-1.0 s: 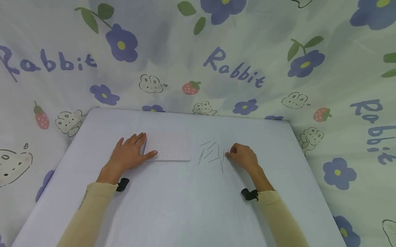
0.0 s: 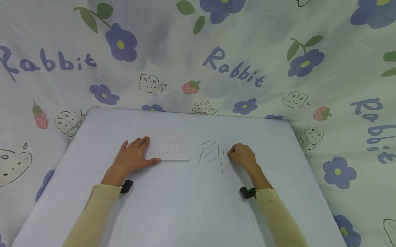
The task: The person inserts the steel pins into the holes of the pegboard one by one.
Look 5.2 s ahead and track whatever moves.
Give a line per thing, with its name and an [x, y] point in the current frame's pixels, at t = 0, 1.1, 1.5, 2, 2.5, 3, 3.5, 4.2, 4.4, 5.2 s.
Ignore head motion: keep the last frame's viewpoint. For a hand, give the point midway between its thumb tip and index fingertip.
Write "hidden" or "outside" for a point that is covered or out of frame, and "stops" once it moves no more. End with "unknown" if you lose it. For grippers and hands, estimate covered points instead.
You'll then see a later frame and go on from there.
thin steel pin: [227, 152] [225, 154] [212, 145] [196, 139] [184, 140] [175, 144] [171, 146] stops
right hand: [223, 155] [223, 154] [208, 146] [191, 141] [178, 140] [168, 141] [164, 142] stops

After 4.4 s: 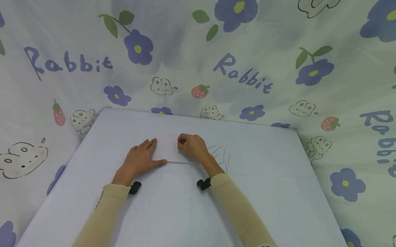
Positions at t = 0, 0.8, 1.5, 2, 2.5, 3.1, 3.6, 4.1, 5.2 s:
right hand: [171, 144] [173, 144] [199, 149] [216, 159] [221, 167] stops

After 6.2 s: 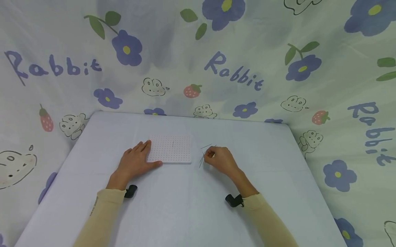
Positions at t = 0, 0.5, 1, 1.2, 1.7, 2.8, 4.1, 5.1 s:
thin steel pin: [204, 160] [193, 153] [186, 149] [184, 149] [181, 146] [178, 144] stops
right hand: [199, 159] [188, 151] [181, 147] [178, 145] [174, 142] [171, 142] [181, 144] [216, 154]

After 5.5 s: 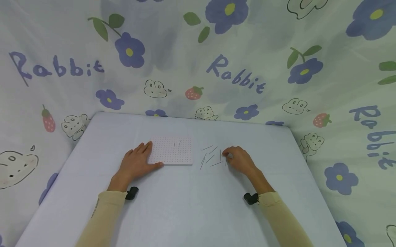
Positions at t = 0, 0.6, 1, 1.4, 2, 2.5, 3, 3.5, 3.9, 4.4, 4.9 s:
thin steel pin: [225, 161] [225, 160] [223, 161] [223, 162] [221, 155] [215, 154] [208, 155] [203, 153] [196, 151] [188, 148] [185, 146]
right hand: [219, 157] [221, 161] [221, 162] [221, 164] [217, 157] [209, 155] [202, 156] [198, 154] [190, 152] [182, 147] [178, 144]

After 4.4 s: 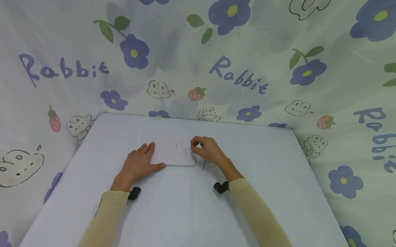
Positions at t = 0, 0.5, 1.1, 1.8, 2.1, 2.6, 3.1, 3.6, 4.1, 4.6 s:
right hand: [185, 147] [181, 144] [180, 143] [179, 144] [180, 144] [190, 144] [203, 147] [208, 157] [209, 163] [210, 167]

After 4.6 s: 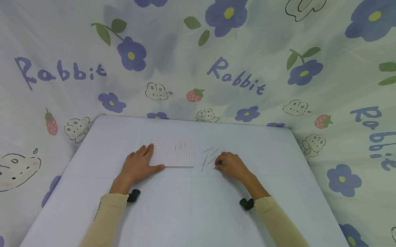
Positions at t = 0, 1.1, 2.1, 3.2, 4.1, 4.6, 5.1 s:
thin steel pin: [216, 167] [215, 167] [215, 167] [200, 157] [193, 151] [192, 146] [191, 143]
right hand: [209, 168] [210, 169] [211, 169] [196, 160] [187, 152] [186, 145] [185, 141]

